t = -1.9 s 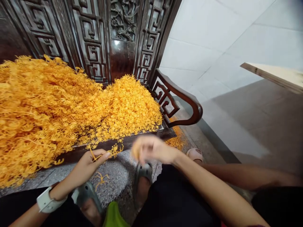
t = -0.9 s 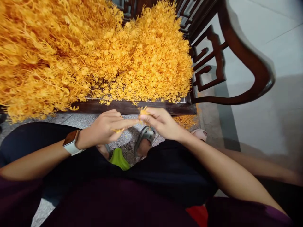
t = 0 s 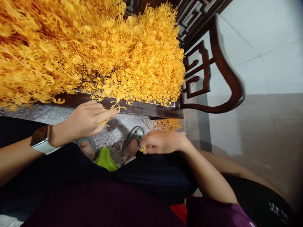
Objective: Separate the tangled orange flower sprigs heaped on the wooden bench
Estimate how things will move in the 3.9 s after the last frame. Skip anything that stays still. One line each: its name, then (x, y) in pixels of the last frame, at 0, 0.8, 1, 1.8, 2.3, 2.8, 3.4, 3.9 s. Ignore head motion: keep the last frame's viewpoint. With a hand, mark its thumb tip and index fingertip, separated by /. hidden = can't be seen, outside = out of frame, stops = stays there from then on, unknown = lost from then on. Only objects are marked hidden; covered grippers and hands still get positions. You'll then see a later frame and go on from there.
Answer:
small orange flower sprig: (114, 108) (132, 123) (128, 127) (113, 109) (115, 107) (125, 114) (114, 129) hidden
left hand: (109, 116)/(120, 112) (118, 129)/(129, 133) (119, 134)/(126, 138) (107, 121)/(117, 117) (104, 118)/(117, 118) (113, 121)/(124, 122) (114, 129)/(116, 135) unknown
right hand: (143, 156)/(149, 157) (140, 131)/(141, 104) (134, 138)/(136, 109) (153, 152)/(155, 151) (196, 96)/(175, 95) (137, 129)/(140, 110) (121, 176)/(122, 180) (169, 89)/(159, 106)

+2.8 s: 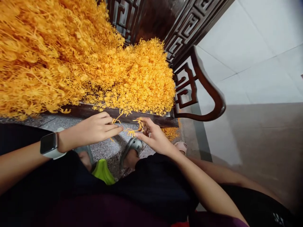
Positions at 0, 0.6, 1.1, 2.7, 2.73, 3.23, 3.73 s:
small orange flower sprig: (123, 122) (112, 136) hidden hidden hidden hidden hidden
left hand: (112, 128)/(123, 129) (113, 136)/(115, 142) unknown
right hand: (134, 134)/(136, 118) (119, 178)/(121, 183) (157, 99)/(151, 112) (154, 151)/(155, 151) (151, 151)/(151, 151) (157, 126)/(151, 130) (88, 48)/(95, 39)

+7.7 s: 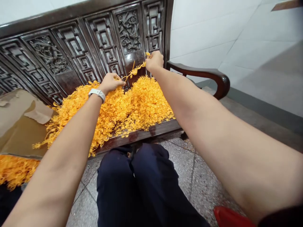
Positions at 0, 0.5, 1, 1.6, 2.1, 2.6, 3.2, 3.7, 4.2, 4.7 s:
long branching orange flower sprig: (134, 71) (131, 65) (123, 74) (123, 69) hidden hidden (146, 101) (177, 125) (152, 186) (157, 178)
left hand: (124, 86)/(120, 83) (118, 73)/(112, 75) (107, 82)/(103, 81) (134, 75)/(133, 73) (141, 106)/(140, 109) (134, 95)/(135, 97) (144, 101)/(144, 103) (156, 97)/(153, 101) (123, 90)/(122, 95) (143, 72)/(137, 57)
right hand: (148, 60)/(151, 61) (159, 43)/(164, 39) (136, 49)/(138, 50) (112, 53)/(112, 57) (142, 129)/(151, 140) (146, 136)/(145, 133) (154, 105)/(155, 103) (172, 107)/(174, 112) (152, 171)/(156, 176) (150, 163)/(150, 168)

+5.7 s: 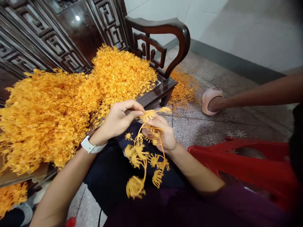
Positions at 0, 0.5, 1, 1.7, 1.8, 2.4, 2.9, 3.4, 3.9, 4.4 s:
long branching orange flower sprig: (144, 145) (129, 169) (118, 153) (140, 142) (139, 135) (114, 137) (94, 131) (105, 131) (110, 141) (107, 140)
left hand: (143, 112)/(143, 113) (67, 74)/(73, 73) unknown
right hand: (146, 118)/(144, 119) (130, 164)/(141, 169) (131, 160)/(138, 157) (132, 118)/(134, 127) (131, 117)/(133, 123) (126, 107)/(128, 110) (136, 116)/(140, 115) (110, 93)/(110, 82) (133, 96)/(137, 104) (152, 72)/(154, 84)

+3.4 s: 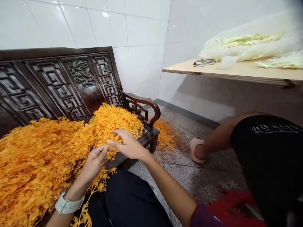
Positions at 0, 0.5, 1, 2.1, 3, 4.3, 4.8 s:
long branching orange flower sprig: (97, 183) (99, 198) (95, 196) (97, 197) (84, 223) (96, 166) (95, 151)
left hand: (111, 147)/(111, 154) (123, 163)/(123, 172) (120, 176)/(120, 186) (116, 166)/(117, 173) (107, 172)/(107, 181) (87, 138)/(92, 137) unknown
right hand: (109, 145)/(110, 135) (126, 147)/(129, 153) (140, 130)/(142, 137) (126, 155)/(128, 161) unknown

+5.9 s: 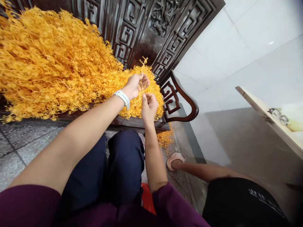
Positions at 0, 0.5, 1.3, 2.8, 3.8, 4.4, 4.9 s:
long branching orange flower sprig: (142, 82) (142, 88) (151, 86) (142, 87) (143, 60) (149, 66) (153, 79)
left hand: (143, 73)/(144, 75) (144, 76)/(145, 81) (153, 84)/(151, 85) (145, 80)/(142, 77) (142, 67)/(146, 64) (152, 77)/(152, 71) (155, 84)/(155, 77)
right hand: (143, 93)/(143, 95) (142, 99)/(144, 104) (152, 101)/(155, 99) unknown

